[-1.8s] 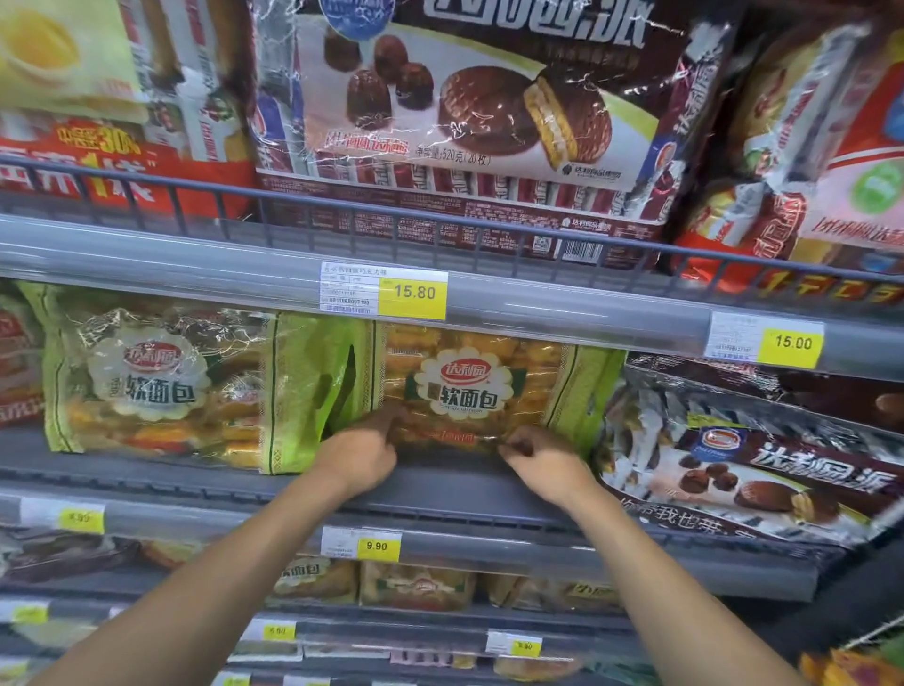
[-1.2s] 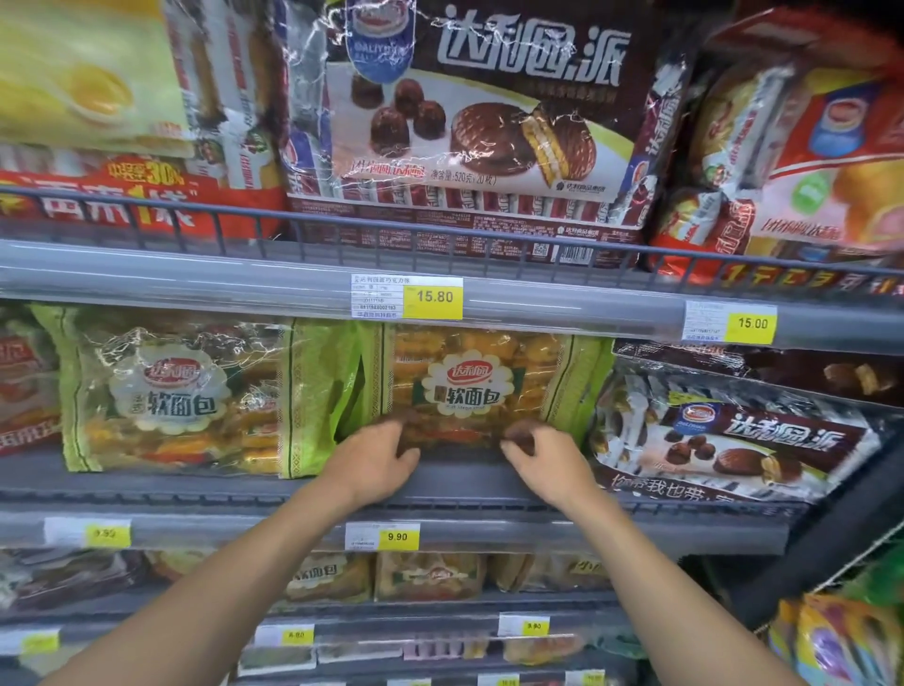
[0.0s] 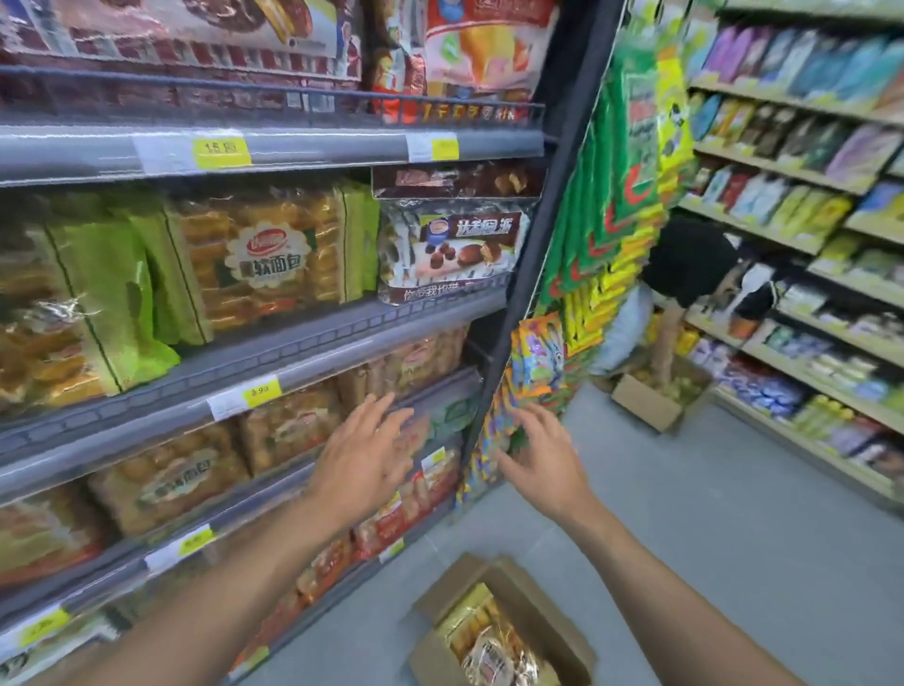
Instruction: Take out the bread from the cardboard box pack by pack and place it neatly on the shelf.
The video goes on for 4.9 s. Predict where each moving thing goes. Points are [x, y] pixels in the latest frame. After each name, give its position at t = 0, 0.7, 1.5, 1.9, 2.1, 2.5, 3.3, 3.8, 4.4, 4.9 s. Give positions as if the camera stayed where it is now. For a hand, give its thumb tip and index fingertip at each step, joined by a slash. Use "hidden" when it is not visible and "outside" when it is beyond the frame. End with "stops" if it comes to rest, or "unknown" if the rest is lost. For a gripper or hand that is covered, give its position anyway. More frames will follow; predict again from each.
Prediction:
yellow-edged soft bread pack: [490, 648] [490, 648] [490, 648] [500, 654] [499, 657] [515, 656] [627, 525] [690, 408] [711, 396] [679, 348]
left hand: [409, 455]/[408, 407] [558, 586]/[546, 550] [495, 620]/[485, 605] [479, 623]/[467, 610] [483, 628]/[468, 611] [480, 618]/[478, 609] [555, 511]/[559, 495] [597, 421]/[552, 394] [685, 408]/[655, 379] [669, 384]/[643, 364]
right hand: [496, 453]/[509, 416] [626, 625]/[636, 596] outside outside outside outside [688, 553]/[696, 539] [720, 364]/[709, 338] [734, 309]/[711, 281] [768, 339]/[803, 262]

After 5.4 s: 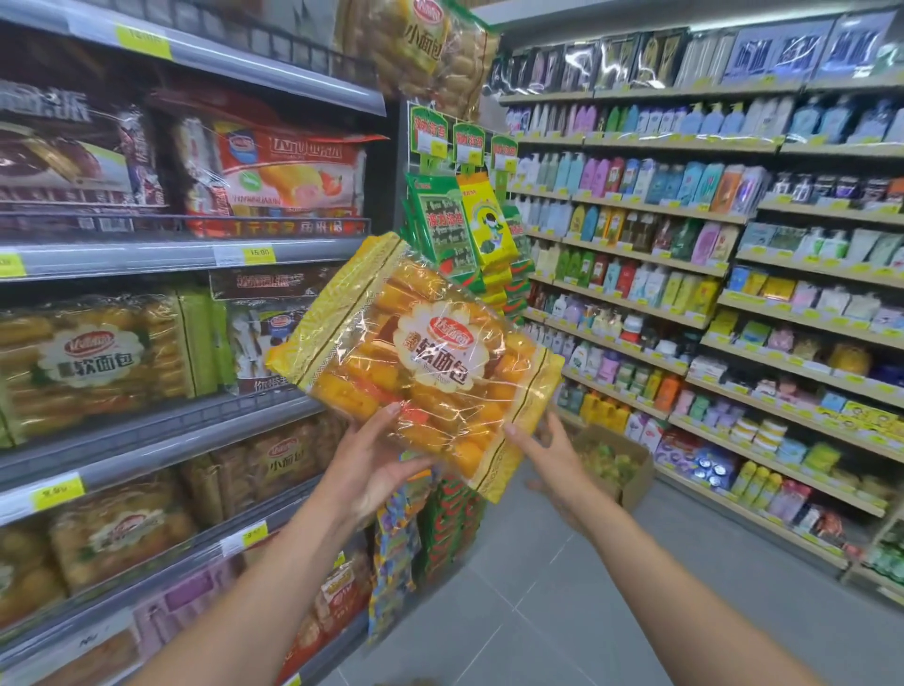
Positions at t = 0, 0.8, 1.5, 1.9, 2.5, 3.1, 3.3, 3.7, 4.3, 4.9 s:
yellow-edged soft bread pack: [421, 365] [293, 400] [120, 367] [124, 379] [119, 377] [126, 376] [132, 378] [129, 376] [122, 368] [122, 368]
left hand: [407, 409]/[406, 396] [169, 434]/[184, 432] outside [23, 422]/outside [40, 436]/[40, 405] [43, 429]/[37, 375] [46, 429]/[41, 376] [42, 426]/[36, 381] [112, 433]/[102, 381] [351, 570]/[354, 504]
right hand: [501, 421]/[533, 404] [354, 389]/[379, 372] [176, 340]/[222, 322] [180, 357]/[216, 347] [155, 400]/[162, 366] [142, 403]/[153, 338] [143, 402]/[156, 340] [146, 398]/[153, 338] [209, 405]/[217, 357] [438, 537]/[450, 486]

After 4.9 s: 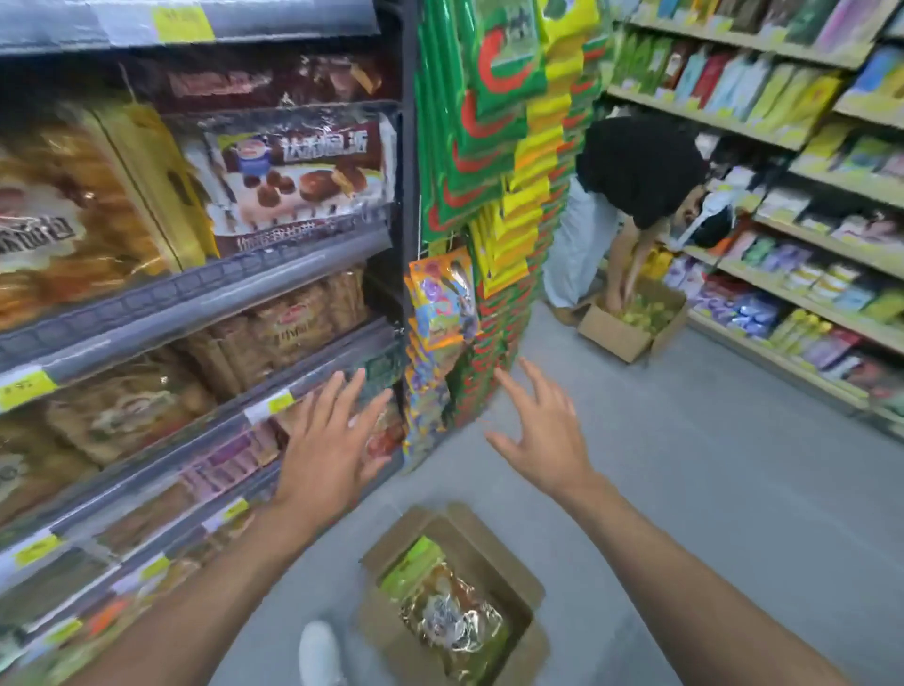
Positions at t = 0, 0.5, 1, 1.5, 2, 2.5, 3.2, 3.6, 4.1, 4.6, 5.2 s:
green-edged soft bread pack: [445, 611] [445, 611] [445, 611] [448, 612] [450, 610] [471, 584] [525, 473] [585, 402] [619, 389] [528, 326] [420, 263]
left hand: [387, 467]/[383, 397] [441, 554]/[448, 496] [429, 576]/[425, 554] [428, 571]/[412, 558] [425, 572]/[426, 572] [440, 542]/[430, 536] [440, 462]/[431, 451] [441, 410]/[403, 376] [573, 412]/[558, 365] [506, 388]/[499, 359] [424, 332]/[451, 320]
right hand: [487, 433]/[499, 373] [521, 564]/[546, 520] [480, 627]/[502, 622] [472, 633]/[482, 650] [472, 629]/[478, 640] [502, 601]/[510, 611] [592, 477]/[597, 471] [627, 339]/[631, 297] [616, 281]/[605, 215] [631, 291]/[643, 154] [551, 320]/[550, 299]

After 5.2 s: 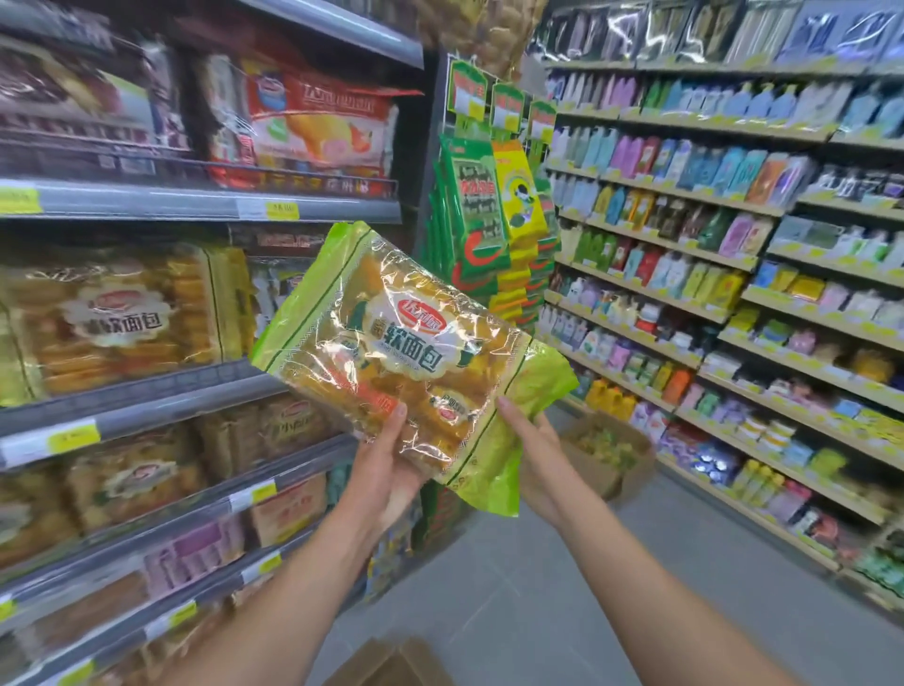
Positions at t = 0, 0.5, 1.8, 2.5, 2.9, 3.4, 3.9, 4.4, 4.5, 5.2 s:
green-edged soft bread pack: [412, 361] [334, 353] [124, 307] [126, 313] [125, 306] [134, 319] [124, 307] [136, 312] [134, 310] [142, 315]
left hand: [410, 406]/[429, 404] [161, 403]/[227, 406] [36, 343]/outside [41, 357]/outside [75, 365]/[16, 291] [85, 385]/[45, 321] [97, 365]/[16, 293] [103, 361]/[46, 290] [103, 359]/[45, 290] [39, 410]/outside
right hand: [492, 400]/[499, 397] [431, 336]/[469, 317] [207, 290]/[252, 274] [172, 359]/[193, 305] [179, 344]/[190, 292] [189, 360]/[195, 317] [151, 344]/[189, 275] [157, 339]/[192, 279] [158, 339]/[191, 278] [158, 362]/[181, 289]

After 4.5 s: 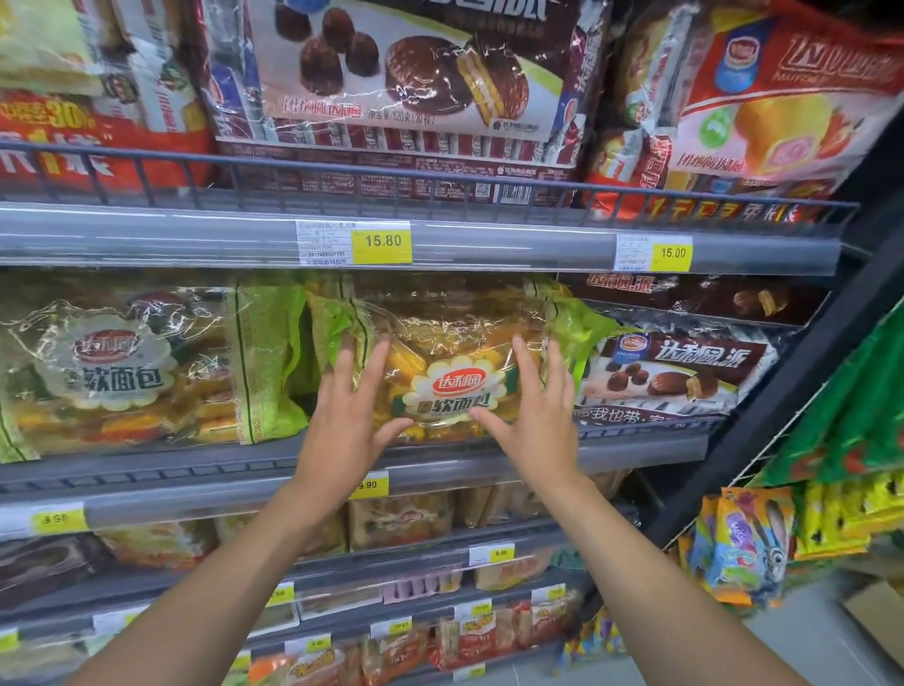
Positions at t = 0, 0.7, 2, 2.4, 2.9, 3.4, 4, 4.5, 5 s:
green-edged soft bread pack: [120, 365] [120, 365] [116, 362] [140, 357] stops
left hand: [414, 420]/[382, 336] [361, 504]/[334, 411] [35, 462]/[14, 379] [69, 438]/[51, 341] [67, 440]/[51, 349] [187, 478]/[155, 387] [412, 442]/[391, 347] [412, 438]/[390, 346] [360, 457]/[336, 376]
right hand: [468, 406]/[520, 334] [483, 469]/[531, 375] [188, 436]/[209, 354] [204, 424]/[219, 334] [199, 425]/[208, 332] [310, 457]/[311, 426] [476, 424]/[521, 347] [476, 420]/[517, 348] [462, 440]/[511, 366]

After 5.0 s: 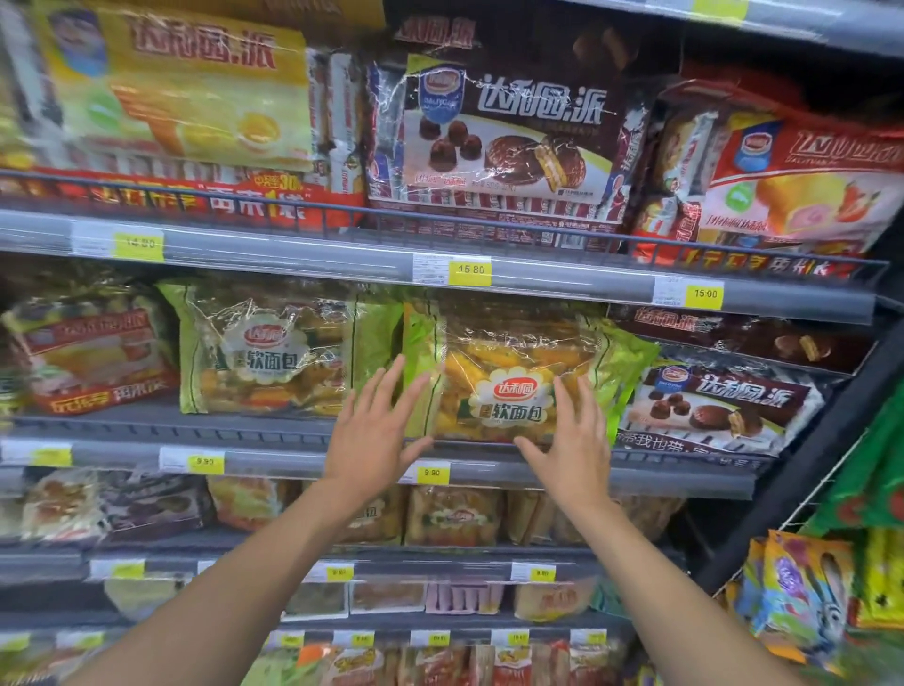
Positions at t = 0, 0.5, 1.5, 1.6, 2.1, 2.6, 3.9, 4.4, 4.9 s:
small tied clear bag of bread: [370, 516] [370, 516] [370, 516] [349, 505] [350, 496] [347, 513] [353, 500] [356, 495] [349, 525]
left hand: [435, 435]/[425, 368] [302, 516]/[303, 454] [341, 535]/[341, 494] [346, 536]/[342, 493] [341, 524]/[343, 486] [358, 536]/[362, 499] [311, 500]/[309, 475] [314, 483]/[319, 465] [358, 532]/[332, 501]
right hand: [516, 437]/[561, 378] [401, 514]/[439, 454] [352, 534]/[357, 499] [353, 531]/[358, 494] [358, 522]/[356, 483] [397, 550]/[402, 528] [472, 505]/[509, 488] [448, 505]/[487, 479] [428, 527]/[474, 502]

